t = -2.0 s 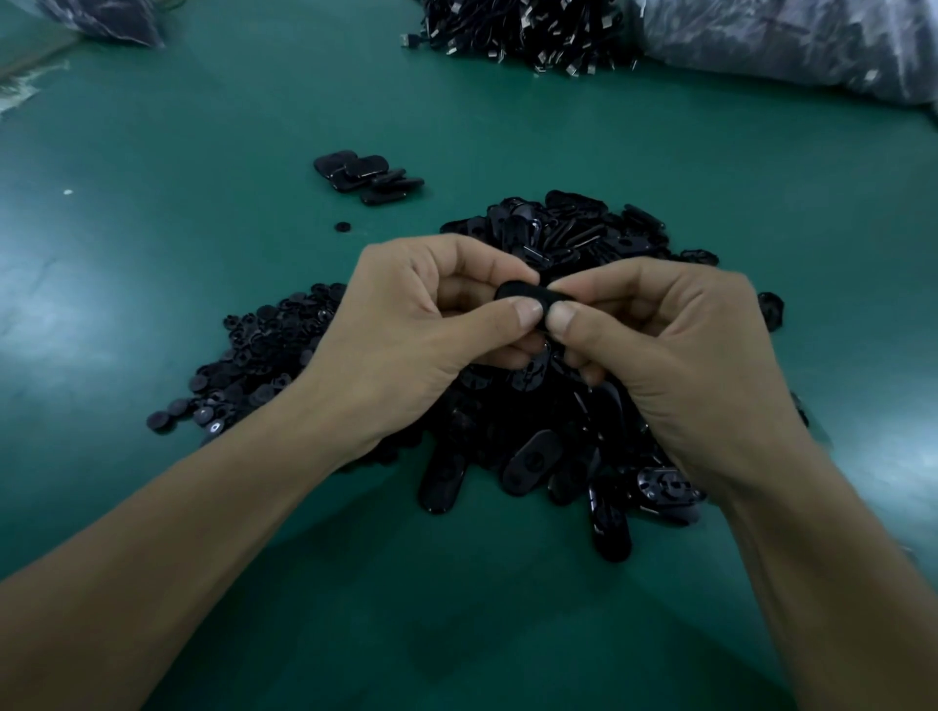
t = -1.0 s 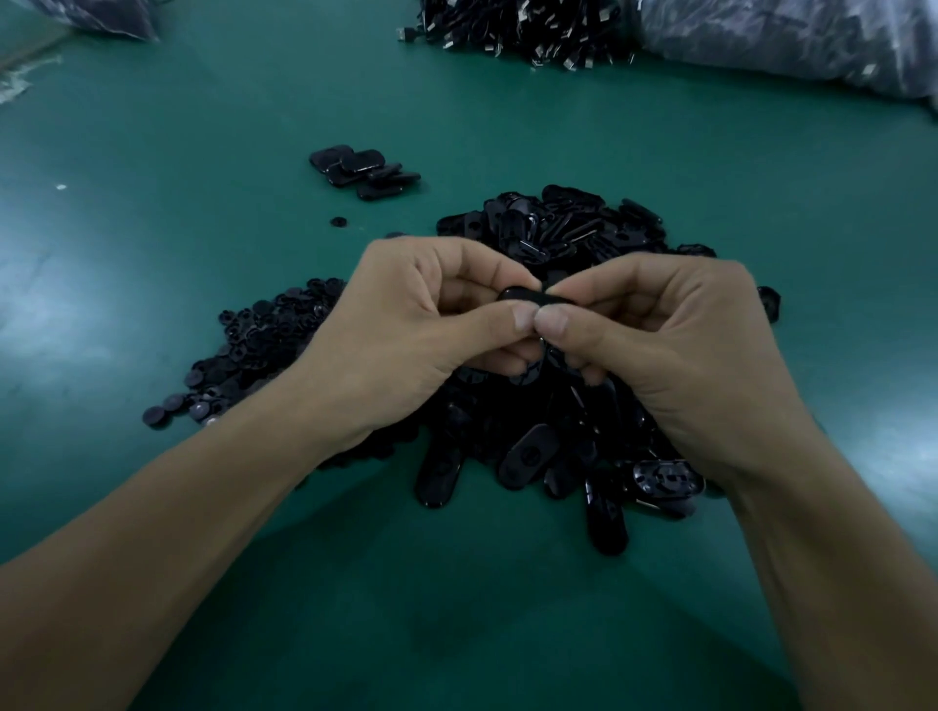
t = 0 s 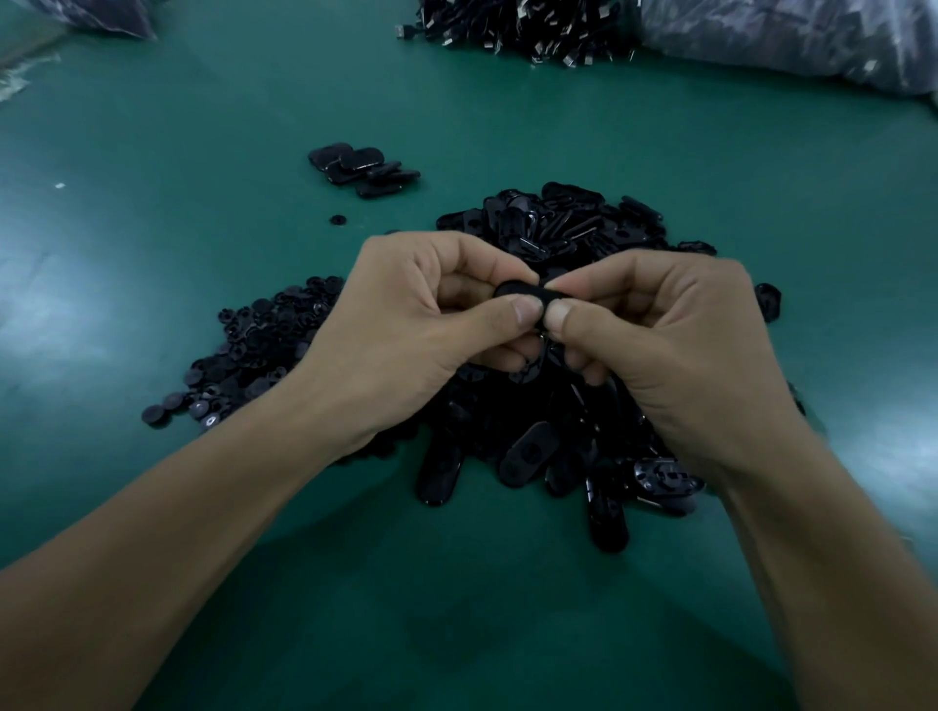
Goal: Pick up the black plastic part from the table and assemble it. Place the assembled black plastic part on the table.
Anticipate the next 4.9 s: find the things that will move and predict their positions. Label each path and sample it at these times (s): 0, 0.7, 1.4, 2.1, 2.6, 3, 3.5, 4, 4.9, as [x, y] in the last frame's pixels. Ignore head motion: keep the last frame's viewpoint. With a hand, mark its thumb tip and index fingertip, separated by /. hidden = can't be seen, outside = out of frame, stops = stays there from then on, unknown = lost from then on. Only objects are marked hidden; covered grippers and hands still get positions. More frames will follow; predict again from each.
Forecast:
black oval plastic part: [532, 296] [523, 300] [376, 154] [365, 155] [356, 155] stops
black oval plastic part: hidden hidden hidden hidden hidden [519, 267] [468, 228] [423, 206] [439, 219]
left hand: [536, 311]/[532, 293] [533, 306]/[510, 302] [365, 139]/[371, 140] [436, 136]/[439, 154] [483, 259]/[485, 259] [519, 271]/[527, 258] [446, 235]/[440, 210] [418, 202]/[408, 202] [448, 211]/[421, 208]
right hand: [540, 310]/[548, 304] [542, 307]/[538, 279] [546, 328]/[553, 319] [538, 308]/[545, 266] [530, 314]/[543, 292] [529, 286]/[536, 286] [507, 298]/[514, 273] [381, 389]/[397, 358] [527, 274]/[527, 265]

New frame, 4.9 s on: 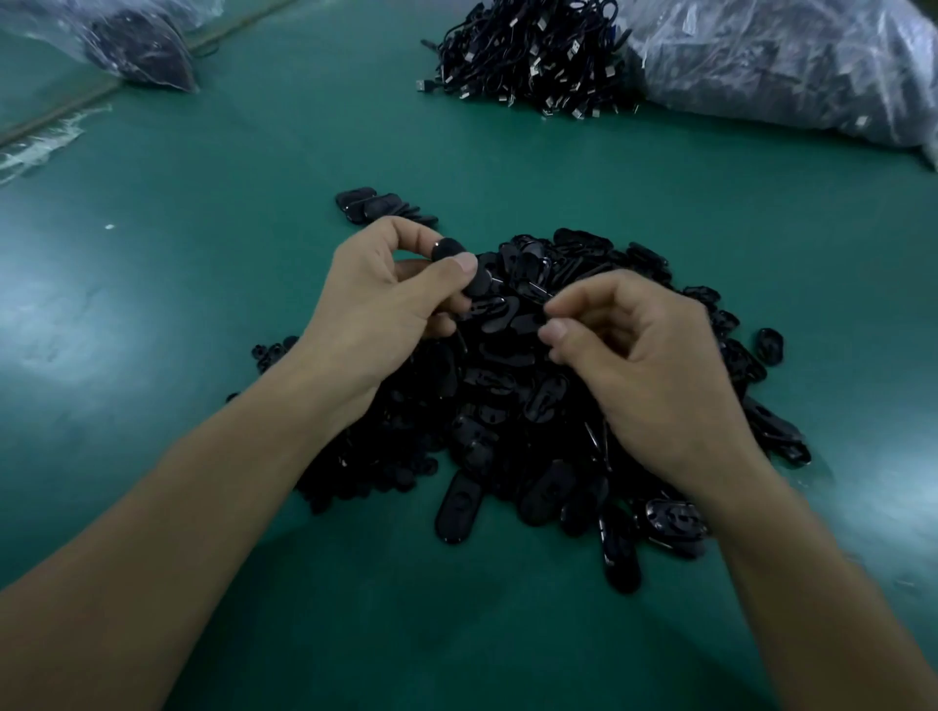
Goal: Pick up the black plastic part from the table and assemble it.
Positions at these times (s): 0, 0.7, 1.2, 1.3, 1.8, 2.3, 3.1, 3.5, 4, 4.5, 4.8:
black oval plastic part: [462, 268] [527, 310] [551, 317] [552, 316] [561, 318] [563, 326] [567, 344] [571, 334] [564, 336] stops
small round black button: [550, 312] [580, 324] [588, 315] [581, 317] hidden hidden hidden hidden hidden hidden hidden
left hand: [471, 261]/[446, 258] [520, 317]/[513, 300] [530, 325]/[549, 300] [533, 323]/[552, 298] [543, 321]/[566, 298] [551, 337]/[573, 306] [554, 352]/[582, 336] [564, 326]/[582, 324] [560, 330]/[567, 319] [559, 330]/[566, 320] [564, 337]/[569, 326]
right hand: [543, 321]/[544, 314] [582, 338]/[576, 313] [580, 326]/[584, 311] [575, 325]/[577, 307] [570, 333]/[614, 321] [566, 337]/[604, 333] [559, 357]/[588, 345] [565, 336]/[588, 350] [565, 327]/[573, 339] [569, 340]/[565, 336] [562, 347]/[565, 345]

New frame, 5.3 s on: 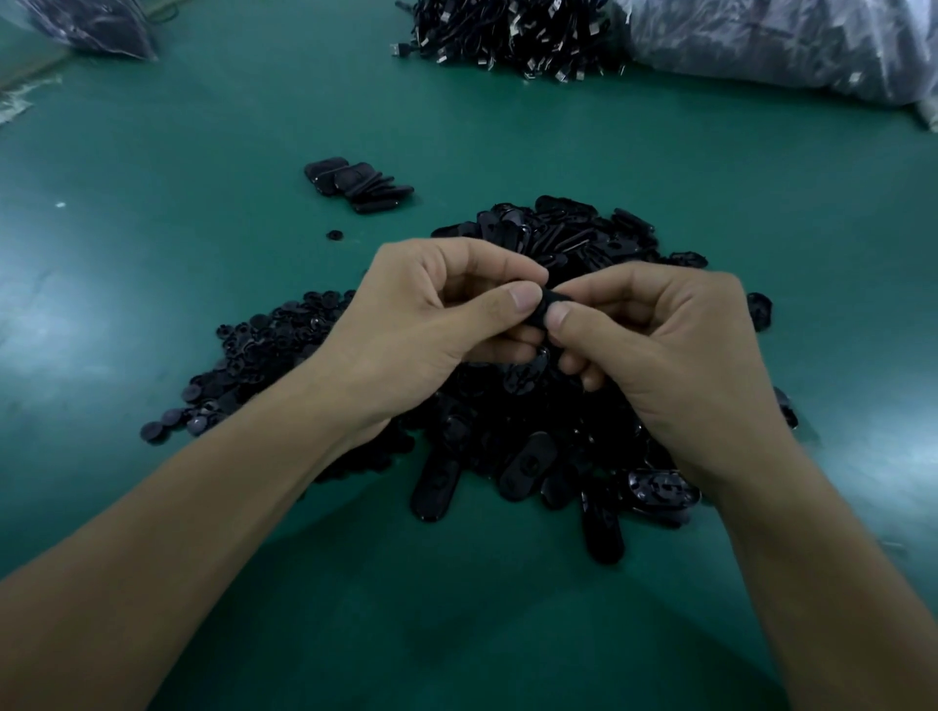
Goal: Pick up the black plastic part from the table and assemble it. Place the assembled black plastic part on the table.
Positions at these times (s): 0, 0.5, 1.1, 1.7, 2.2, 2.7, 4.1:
black oval plastic part: [542, 305] [541, 305] [537, 297] [537, 302] [532, 310] [518, 307] hidden
left hand: [536, 298]/[544, 284] [535, 296]/[542, 288] [542, 322]/[552, 281] [534, 320]/[548, 290] [533, 323]/[540, 311] [529, 306]/[517, 312] [499, 179]/[501, 233]
right hand: [544, 307]/[546, 305] [544, 307]/[543, 302] [546, 304]/[546, 297] [540, 309]/[549, 311] [542, 316]/[540, 316] [545, 307]/[544, 256] [563, 285]/[572, 273]

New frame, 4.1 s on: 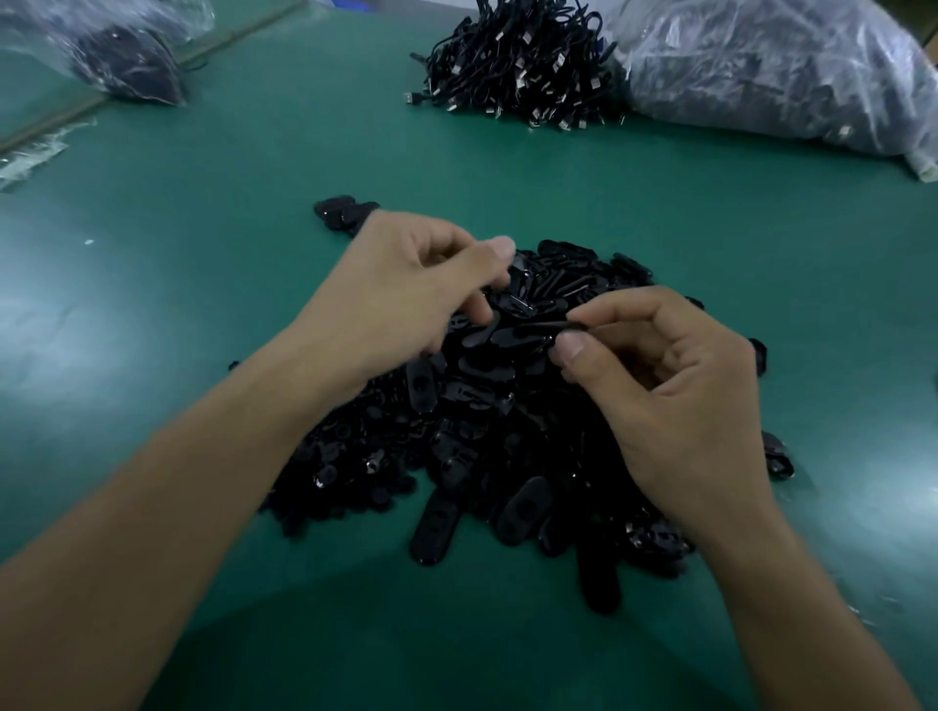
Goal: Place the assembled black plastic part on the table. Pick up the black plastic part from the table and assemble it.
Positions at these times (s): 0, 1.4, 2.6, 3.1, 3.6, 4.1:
black oval plastic part: [548, 327] [436, 272] [510, 320] [509, 312] [524, 321] [538, 317]
left hand: [502, 235]/[503, 283] [420, 266]/[423, 259] [499, 333]/[501, 308] [502, 329]/[502, 305] [507, 339]/[516, 306] [534, 326]/[518, 332]
right hand: [561, 336]/[569, 326] [355, 404]/[383, 381] [549, 333]/[554, 318] [569, 329]/[567, 307] [552, 323]/[564, 294] [543, 329]/[583, 330]

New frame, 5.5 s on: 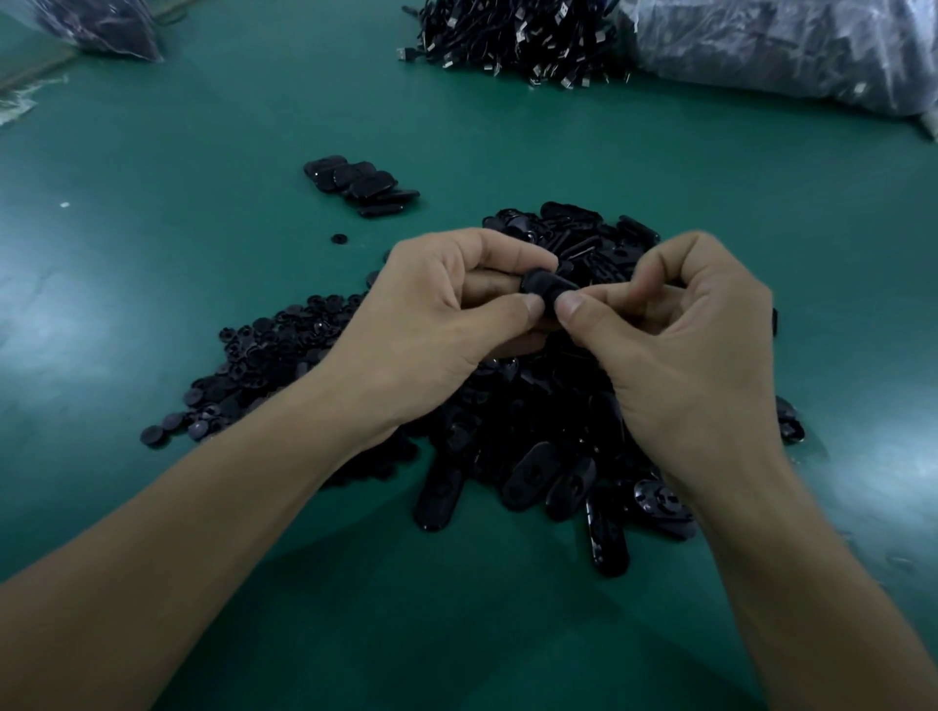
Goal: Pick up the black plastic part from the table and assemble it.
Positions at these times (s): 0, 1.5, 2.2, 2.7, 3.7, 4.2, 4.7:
black oval plastic part: [548, 289] [539, 297] [542, 299] [534, 304] stops
left hand: [538, 309]/[555, 276] [539, 304]/[546, 288] [540, 305]/[542, 289] [542, 321]/[537, 298] [539, 319]/[539, 300] [536, 322]/[540, 304] [534, 313]/[527, 308]
right hand: [564, 299]/[624, 297] [550, 308]/[553, 297] [551, 313]/[553, 303] [545, 322]/[546, 307] [546, 322]/[552, 307] [548, 319]/[553, 315] [550, 312]/[548, 292]

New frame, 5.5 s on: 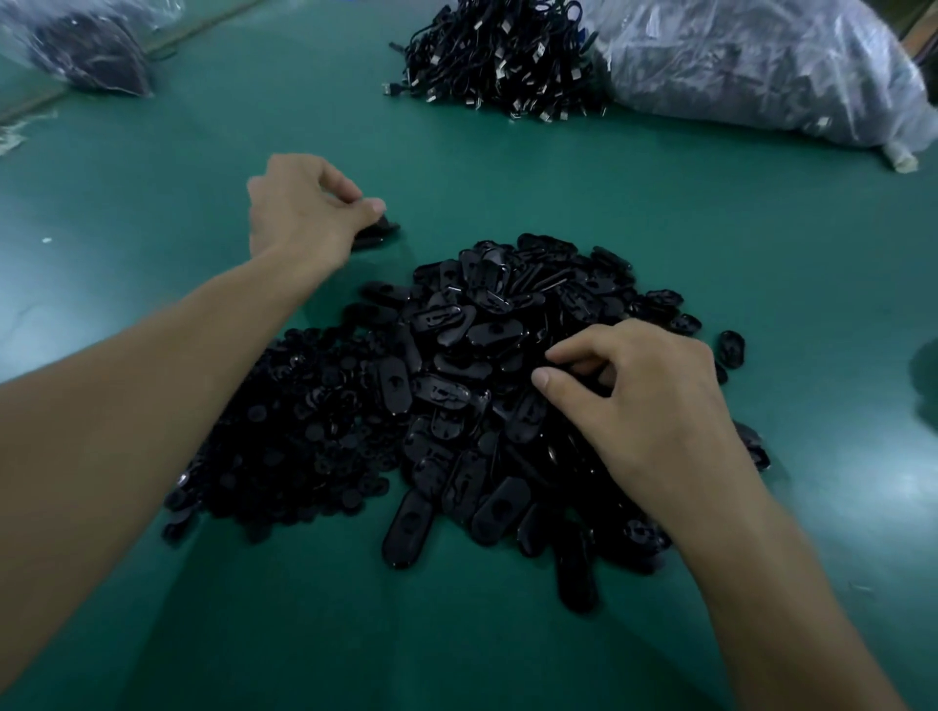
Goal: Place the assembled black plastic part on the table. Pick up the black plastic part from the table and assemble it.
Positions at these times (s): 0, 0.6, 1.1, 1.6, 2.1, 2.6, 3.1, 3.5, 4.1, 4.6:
black oval plastic part: [369, 224] [371, 228] [361, 232] [348, 237] stops
black oval plastic part: hidden hidden [543, 357] [510, 327] [483, 339] [401, 265] [403, 267] [446, 299] [491, 327] [497, 323]
small round black button: hidden hidden hidden hidden hidden hidden hidden [492, 317] [533, 324] [541, 322]
left hand: [381, 191]/[359, 200] [393, 233]/[379, 231] [379, 207]/[395, 204] [488, 317]/[500, 307] [461, 312]/[477, 318] [394, 269]/[396, 252] [396, 274]/[397, 256] [432, 302]/[440, 288] [488, 342]/[491, 312] [488, 339]/[494, 307]
right hand: [538, 368]/[541, 355] [510, 409]/[514, 377] [529, 354]/[515, 361] [525, 348]/[517, 290] [519, 340]/[519, 291] [365, 402]/[382, 382] [351, 388]/[354, 380] [497, 323]/[494, 316] [536, 337]/[541, 319] [542, 330]/[540, 311]

